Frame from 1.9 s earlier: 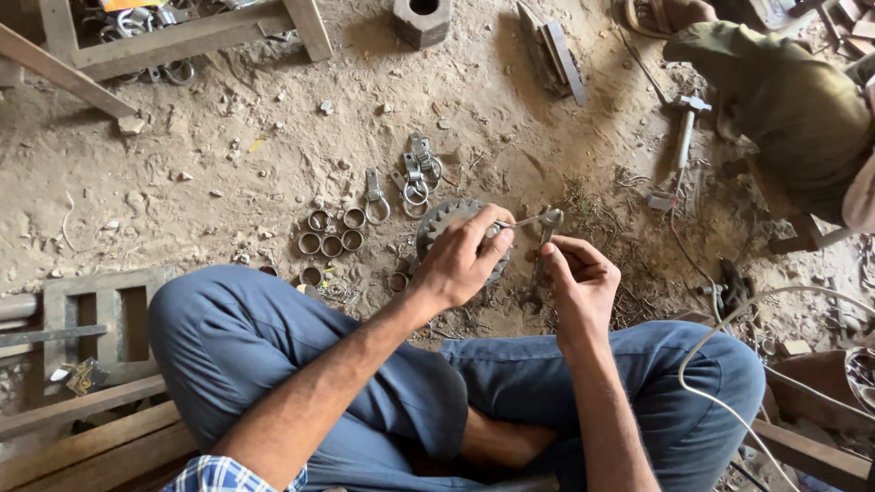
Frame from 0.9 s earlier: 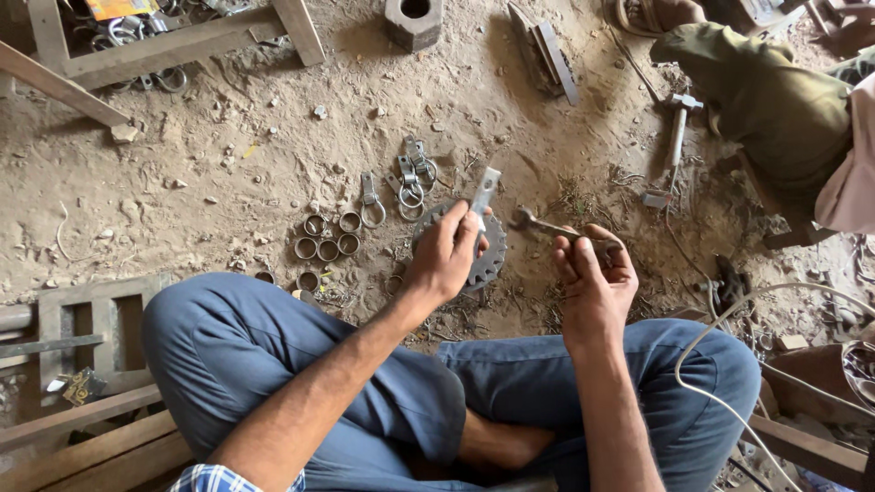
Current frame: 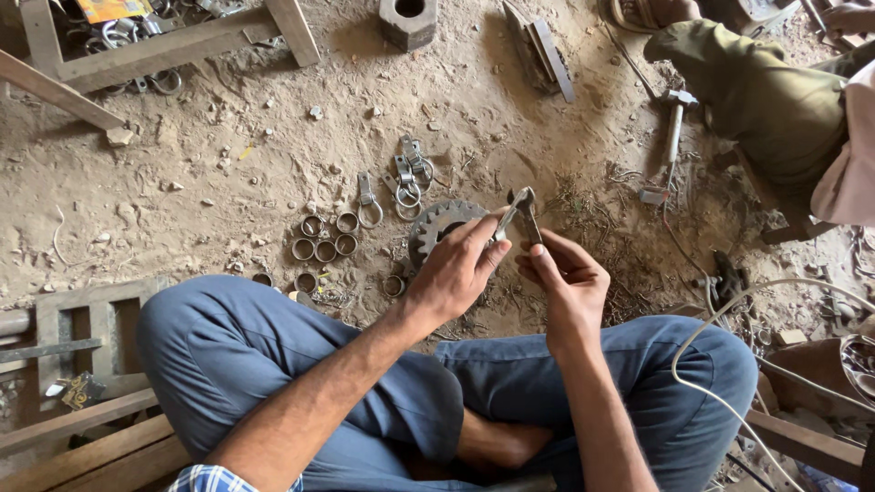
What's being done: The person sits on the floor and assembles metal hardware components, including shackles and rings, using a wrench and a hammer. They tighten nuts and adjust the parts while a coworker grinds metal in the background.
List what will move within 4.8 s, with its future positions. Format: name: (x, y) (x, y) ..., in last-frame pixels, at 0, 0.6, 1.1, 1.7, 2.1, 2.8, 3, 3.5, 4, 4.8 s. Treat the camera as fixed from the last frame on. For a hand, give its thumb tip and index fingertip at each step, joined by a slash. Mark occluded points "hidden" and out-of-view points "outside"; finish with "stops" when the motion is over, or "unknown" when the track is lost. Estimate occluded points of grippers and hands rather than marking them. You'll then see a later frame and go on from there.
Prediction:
open-ended steel wrench: (535, 235) (530, 255) (521, 253) (525, 254) (530, 253) (530, 257) (527, 255) (519, 250) (526, 256) (539, 250)
steel bracket with attached ring: (505, 221) (502, 249) (510, 245) (519, 244) (520, 235) (529, 228) (517, 222) (515, 220) (522, 228) (539, 222)
hammer with dark metal handle: (499, 489) (499, 489) (499, 489) (499, 489) (499, 489) (499, 489) (499, 489) (499, 489) (499, 489) outside
left hand: (510, 242)/(511, 206) (495, 272)/(514, 218) (474, 240)/(503, 217) (485, 244)/(522, 216) (495, 278)/(491, 206) (479, 216)/(498, 226) (475, 217)/(471, 191) (503, 229)/(509, 201) (513, 251)/(528, 227) outside/(439, 490)
right hand: (539, 252)/(541, 235) (513, 255)/(515, 241) (505, 258)/(506, 241) (511, 256)/(513, 243) (527, 248)/(532, 236) (525, 252)/(528, 234) (521, 253)/(521, 236) (513, 255)/(514, 238) (516, 256)/(519, 245) (527, 247)/(532, 244)

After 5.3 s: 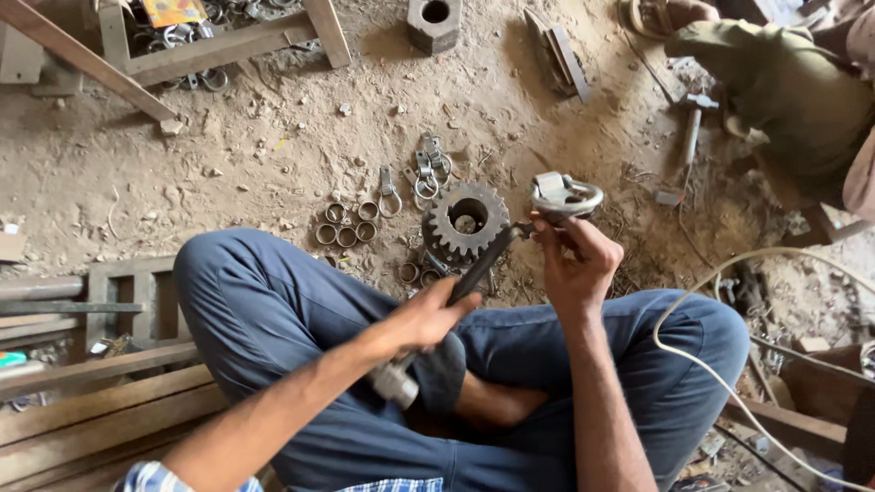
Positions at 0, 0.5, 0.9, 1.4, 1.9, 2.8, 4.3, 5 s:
open-ended steel wrench: (550, 224) (533, 229) (536, 221) (536, 220) (536, 217) (508, 198) (522, 193) (551, 186)
steel bracket with attached ring: (563, 195) (520, 205) (536, 198) (534, 194) (543, 190) (498, 175) (488, 171) (441, 154)
hammer with dark metal handle: (447, 309) (456, 293) (468, 265) (460, 247) (481, 208) (485, 211) (493, 201) (493, 201)
left hand: (478, 298)/(460, 309) (497, 269)/(479, 285) (495, 240)/(479, 258) (467, 273)/(446, 268) (472, 225)/(466, 214) (487, 223)/(457, 169) (492, 179)/(499, 181) (444, 161)/(444, 158)
right hand: (542, 221)/(544, 208) (518, 231)/(521, 224) (523, 220)/(522, 209) (525, 217)/(525, 203) (531, 214)/(531, 204) (497, 198)/(498, 191) (517, 201)/(508, 197) (549, 188)/(549, 178)

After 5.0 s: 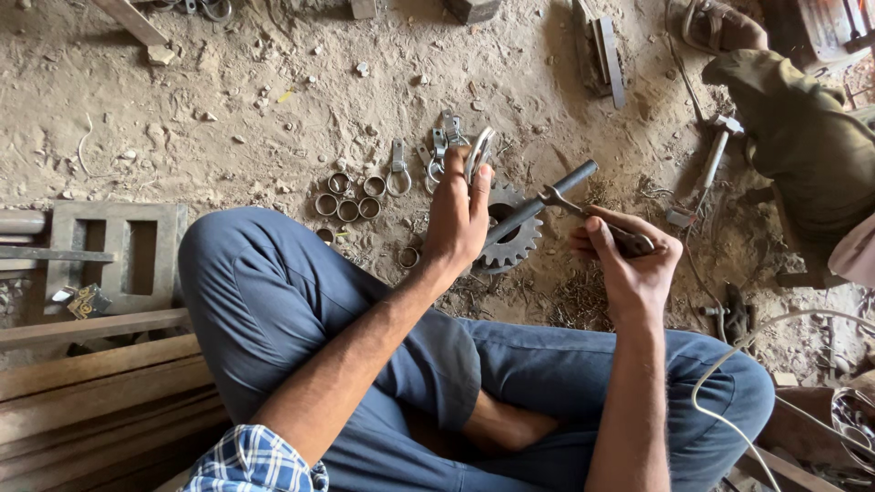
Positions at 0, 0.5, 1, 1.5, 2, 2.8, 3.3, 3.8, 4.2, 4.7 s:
open-ended steel wrench: (595, 219) (562, 216) (542, 206) hidden hidden hidden hidden (587, 204) (595, 259) (584, 249)
steel bracket with attached ring: (477, 157) (482, 159) (530, 184) (524, 193) (533, 193) (518, 194) (532, 195) (533, 188) (533, 214) (519, 209)
left hand: (481, 166)/(479, 161) (489, 169)/(486, 164) (522, 192)/(531, 168) (493, 198)/(524, 177) (516, 213)/(519, 156) (500, 203)/(526, 166) (511, 204)/(532, 187) (520, 203)/(528, 200) (514, 197)/(532, 202) (502, 200)/(507, 181)
right hand: (593, 222)/(593, 209) (549, 215)/(549, 218) (528, 208)/(531, 203) (528, 214)/(531, 206) (538, 209)/(534, 202) (522, 224)/(525, 212) (531, 215)/(531, 214) (569, 214)/(553, 212) (558, 258)/(550, 244) (553, 243)/(548, 229)

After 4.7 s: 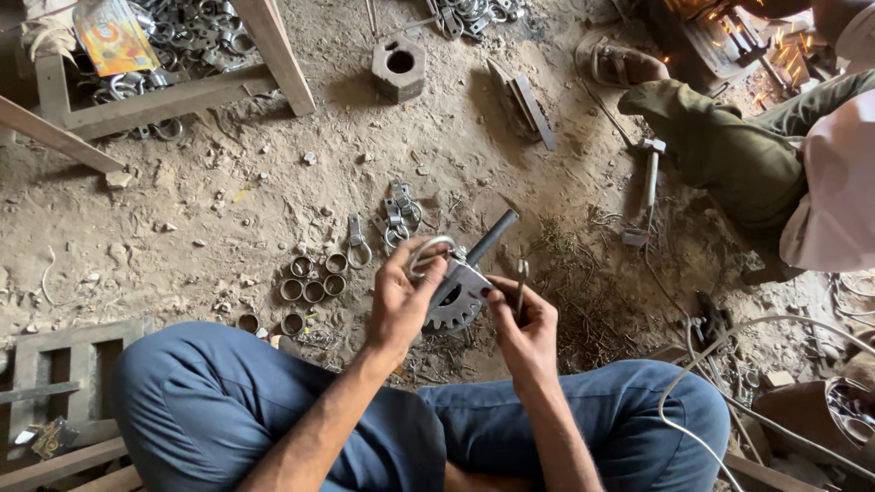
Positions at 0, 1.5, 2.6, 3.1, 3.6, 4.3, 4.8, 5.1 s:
open-ended steel wrench: (521, 292) (551, 287) (538, 289) (534, 289) (540, 286) (530, 285) (519, 289) (529, 287)
steel bracket with attached ring: (455, 268) (473, 287) (470, 286) (466, 288) (469, 286) (463, 295) stops
left hand: (438, 263)/(439, 245) (466, 285)/(458, 273) (458, 275)/(450, 270) (435, 262)/(443, 277) (442, 267)/(445, 273) (459, 291)/(440, 284) (467, 306)/(456, 284) (468, 313)/(459, 290)
right hand: (492, 293)/(486, 280) (525, 277)/(514, 274) (513, 280)/(507, 275) (509, 281)/(501, 283) (522, 277)/(506, 286) (510, 277)/(504, 276) (494, 287)/(493, 290) (502, 281)/(499, 288)

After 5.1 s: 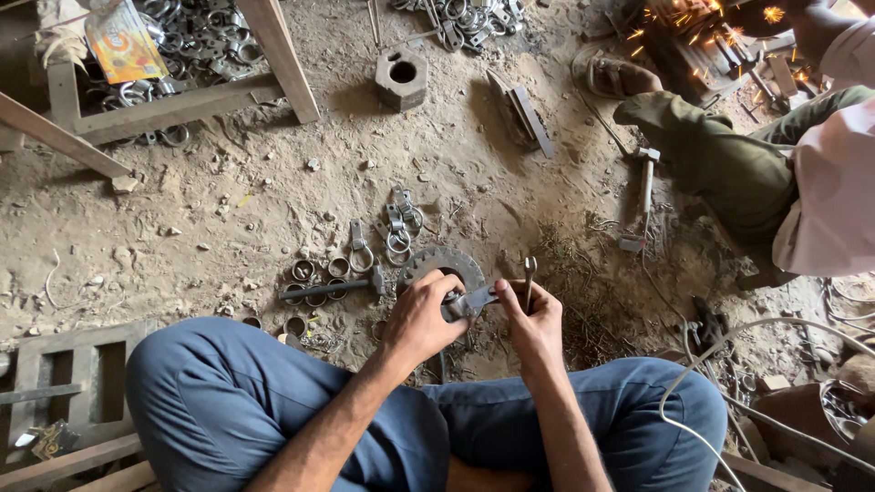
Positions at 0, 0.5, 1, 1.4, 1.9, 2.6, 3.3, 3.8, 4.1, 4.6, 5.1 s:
open-ended steel wrench: (528, 290) (524, 287) (525, 288) (544, 276) (492, 294) (481, 288) (475, 307) (475, 311) (473, 302) (483, 306) (509, 283)
steel bracket with attached ring: (466, 303) (469, 307) (465, 303) (445, 297) (440, 300) (420, 311) (413, 323) (410, 325) (410, 326) (418, 321) (390, 267)
left hand: (468, 316)/(459, 294) (481, 326)/(469, 303) (471, 313)/(454, 305) (446, 297)/(426, 289) (446, 295)/(412, 278) (426, 301)/(394, 288) (420, 311)/(406, 330) (421, 315)/(398, 339) (420, 314)/(400, 337) (422, 315)/(400, 337) (382, 259)/(373, 271)
right hand: (501, 284)/(499, 291) (488, 289)/(492, 284) (503, 283)/(495, 282) (531, 277)/(514, 274) (501, 301)/(494, 288) (496, 295)/(490, 312) (488, 307)/(487, 325) (485, 314)/(486, 328) (490, 309)/(488, 329) (490, 308)/(491, 325) (522, 286)/(513, 296)

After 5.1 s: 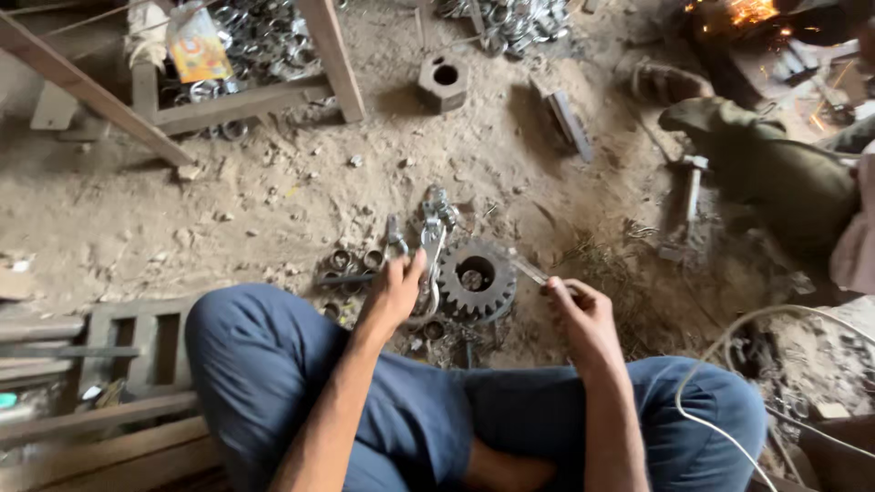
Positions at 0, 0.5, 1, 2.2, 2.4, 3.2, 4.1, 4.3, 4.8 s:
open-ended steel wrench: (541, 279) (546, 274) (549, 263) (462, 213) (461, 208) (472, 222) (482, 224) (474, 226) (520, 293)
steel bracket with attached ring: (428, 262) (420, 213) stops
hammer with dark metal handle: (358, 277) (358, 277) (358, 277) (358, 277) (358, 277) (383, 297) (340, 215) (283, 170) (233, 125)
left hand: (422, 251)/(413, 263) (390, 220)/(374, 238) (399, 224)/(388, 232) (396, 259)/(394, 271) (392, 273)/(383, 283) (355, 323)/(339, 317) (333, 239)/(318, 248) (286, 196)/(274, 207) (228, 155)/(231, 168)
right hand: (554, 282)/(545, 292) (563, 279)/(552, 292) (553, 280)/(545, 288) (471, 227)/(478, 232) (472, 224)/(477, 227) (479, 235)/(485, 239) (491, 236)/(498, 245) (486, 239)/(490, 244) (534, 302)/(539, 298)

